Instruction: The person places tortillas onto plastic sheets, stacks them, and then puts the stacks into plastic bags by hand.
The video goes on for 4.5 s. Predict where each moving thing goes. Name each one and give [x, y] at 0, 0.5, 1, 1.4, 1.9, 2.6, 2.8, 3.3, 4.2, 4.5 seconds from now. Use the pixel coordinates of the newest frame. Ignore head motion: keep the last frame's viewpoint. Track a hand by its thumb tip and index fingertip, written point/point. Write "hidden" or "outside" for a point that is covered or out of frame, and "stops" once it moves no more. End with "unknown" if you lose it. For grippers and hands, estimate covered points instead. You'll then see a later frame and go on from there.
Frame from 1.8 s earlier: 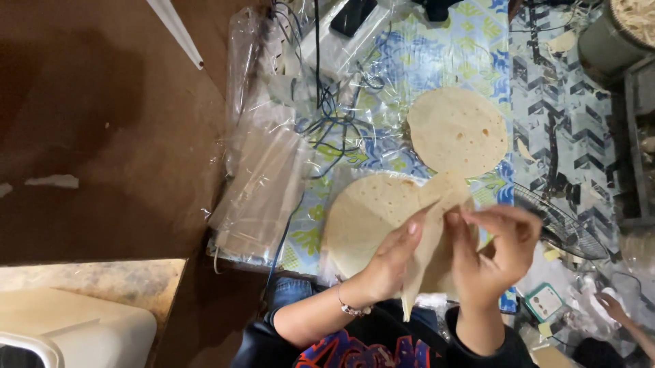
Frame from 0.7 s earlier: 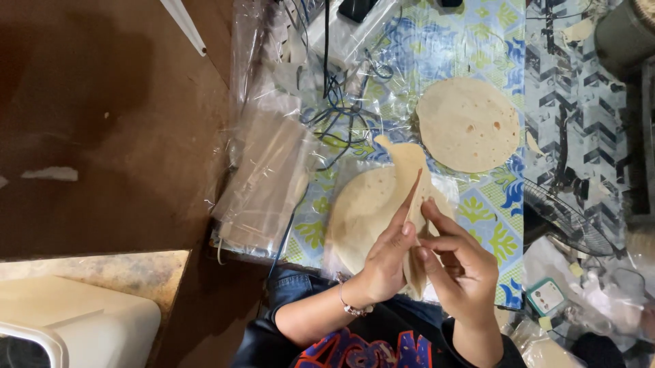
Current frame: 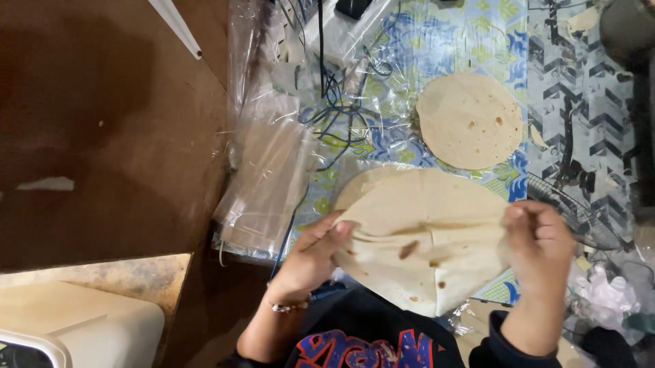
tortilla with dark brown spots: [394, 245] [346, 229] [291, 262] [392, 286] [409, 242] [412, 213] [397, 222] [394, 219] [396, 227] [394, 224]
lightly spotted tortilla: [469, 245] [546, 234] [589, 101] [469, 113] stops
left hand: [342, 225]/[359, 220] [234, 248]/[243, 230] [240, 268]/[255, 251] [358, 293]/[383, 285] [359, 210]/[365, 201] [355, 211]/[350, 188] [352, 229]/[338, 204] [348, 237]/[329, 204] [344, 213]/[344, 198] [327, 202]/[323, 187]
right hand: [511, 211]/[508, 211] [628, 210]/[627, 211] [501, 128]/[500, 125] [427, 208]/[407, 206] [464, 242]/[469, 228] [457, 223]/[479, 204] [447, 233]/[468, 212] [444, 237]/[464, 220] [454, 220]/[463, 219] [445, 222]/[457, 219]

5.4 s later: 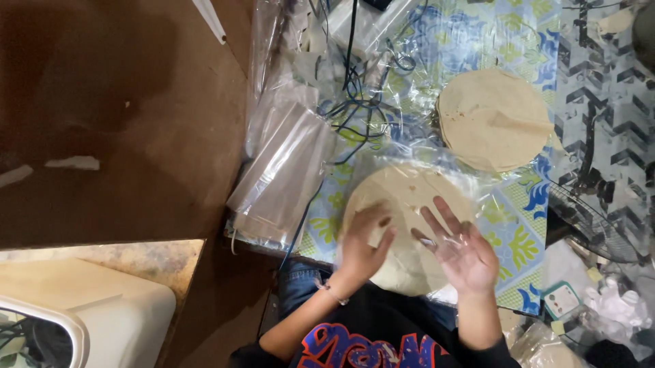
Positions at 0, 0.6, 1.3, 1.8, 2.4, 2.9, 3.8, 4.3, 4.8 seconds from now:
lightly spotted tortilla: [494, 119] [494, 119] [494, 119] [494, 119] [494, 119] [499, 119] [595, 222] [416, 225] [419, 222]
clear plastic sheet: [425, 210] [415, 217] [412, 221] [413, 218] [413, 218] [413, 218] [413, 218] hidden hidden
left hand: [399, 235]/[398, 215] [366, 218]/[359, 200] [342, 246]/[334, 226] [353, 249]/[338, 233] [361, 203]/[347, 182] [394, 177]/[398, 168] [500, 240]/[500, 169] [371, 218]/[353, 191] [368, 219]/[361, 196]
right hand: [474, 230]/[459, 238] [476, 216]/[472, 219] [466, 266]/[481, 250] [465, 276]/[502, 259] [445, 204]/[456, 183] [463, 150]/[468, 142] [652, 241]/[631, 234] [468, 215]/[476, 210] [457, 224]/[483, 208]

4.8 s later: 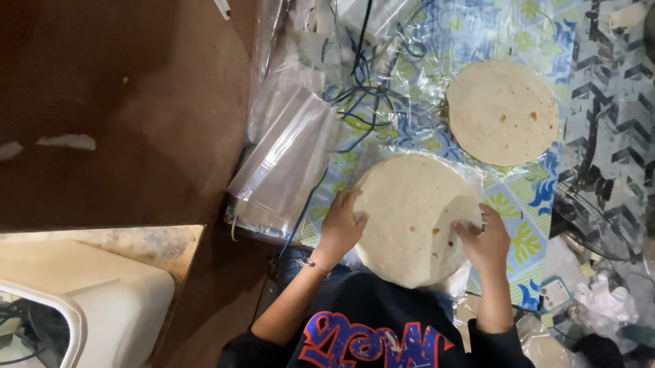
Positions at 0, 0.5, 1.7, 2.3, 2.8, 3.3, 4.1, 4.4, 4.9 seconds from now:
clear plastic sheet: [285, 148] [284, 143] [429, 57] [429, 185] [511, 221] [415, 209] [419, 217] [418, 217] [419, 208]
left hand: [365, 213]/[359, 190] [299, 160]/[297, 152] [405, 49]/[406, 40] [350, 130]/[343, 112] [405, 109]/[395, 69] [358, 184]/[350, 161] [365, 212]/[357, 183] [349, 237]/[346, 219] [380, 240]/[367, 207]
right hand: [455, 222]/[481, 207] [461, 224]/[479, 212] [464, 235]/[477, 221] [514, 187]/[496, 190] [545, 233]/[509, 216] [471, 218]/[468, 223] [459, 234]/[494, 225] [462, 249]/[489, 238] [479, 232]/[502, 220]

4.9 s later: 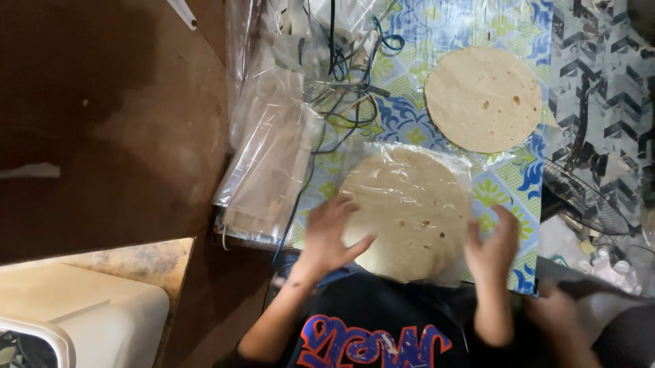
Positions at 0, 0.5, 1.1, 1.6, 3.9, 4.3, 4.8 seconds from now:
tortilla with small speckles: [483, 99] [483, 99] [485, 101] [457, 109] hidden [461, 317] [400, 221]
left hand: [370, 237]/[355, 205] [382, 208]/[347, 175] [399, 159]/[399, 146] [430, 127]/[423, 131] [460, 255]/[485, 182] [416, 325]/[426, 308] [357, 187]/[347, 174]
right hand: [471, 221]/[493, 207] [435, 188]/[461, 176] [456, 127]/[460, 127] [438, 135]/[437, 131] unknown

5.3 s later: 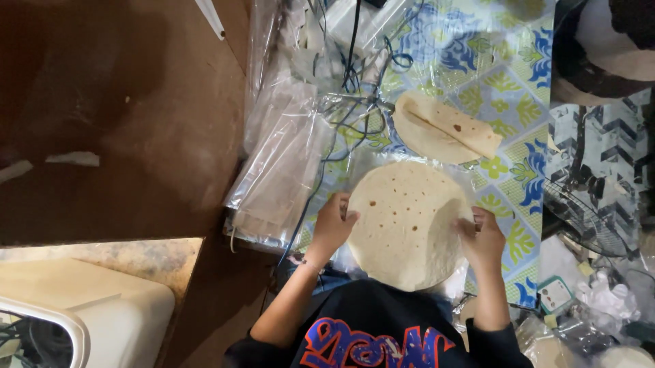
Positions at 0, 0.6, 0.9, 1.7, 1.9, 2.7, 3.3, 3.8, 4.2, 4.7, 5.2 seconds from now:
tortilla with large brown spots: [445, 128] [445, 128] [445, 128] [445, 128] [445, 128] [445, 128] [445, 128] [445, 128] [444, 128] [536, 149] [468, 251]
clear plastic sheet: [281, 169] [280, 158] [390, 144] [421, 215] [410, 214] stops
left hand: [357, 210]/[350, 196] [300, 147]/[299, 144] [368, 178]/[372, 168] [380, 225]/[379, 213] [370, 209]/[358, 192] [346, 247]/[339, 218] [415, 217]/[410, 188] [375, 194]/[352, 175] [341, 193]/[333, 178] [374, 193]/[373, 175] [398, 232]/[391, 219]
right hand: [461, 218]/[475, 209] [467, 228]/[487, 213] [448, 227]/[447, 211] [488, 246]/[470, 238] [474, 235]/[463, 229] [456, 267]/[480, 242] [427, 205]/[447, 185] [469, 204]/[481, 196] [473, 151]/[495, 136] [560, 145]/[591, 139] [514, 240]/[533, 207]

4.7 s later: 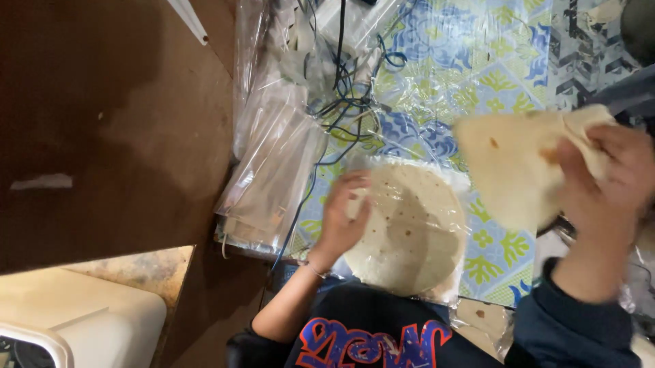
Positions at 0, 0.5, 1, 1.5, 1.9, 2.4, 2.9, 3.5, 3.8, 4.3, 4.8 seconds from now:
tortilla with large brown spots: [527, 164] [458, 266] [426, 234] [404, 220] [403, 225] stops
clear plastic sheet: [430, 118] [430, 118] [430, 118] [430, 118] [430, 118] [426, 124] [405, 231] [410, 225] [410, 221] [406, 221] [398, 226]
left hand: [365, 202]/[364, 184] [389, 241]/[382, 228] [387, 237]/[390, 219] [353, 219]/[340, 195] [351, 242]/[348, 218] [352, 241]/[341, 214] [370, 219]/[358, 202] [365, 220]/[362, 210] [385, 222]/[364, 198] [377, 215]/[360, 196] [342, 226]/[340, 208]
right hand: [553, 157]/[583, 152] [504, 252]/[525, 218] [484, 229]/[487, 219] [455, 231]/[468, 229] [455, 236]/[472, 230] [451, 149]/[453, 147] [399, 278]/[411, 273] [392, 267]/[390, 226] [379, 262]/[385, 225] [379, 263]/[373, 231] [401, 256]/[422, 227]

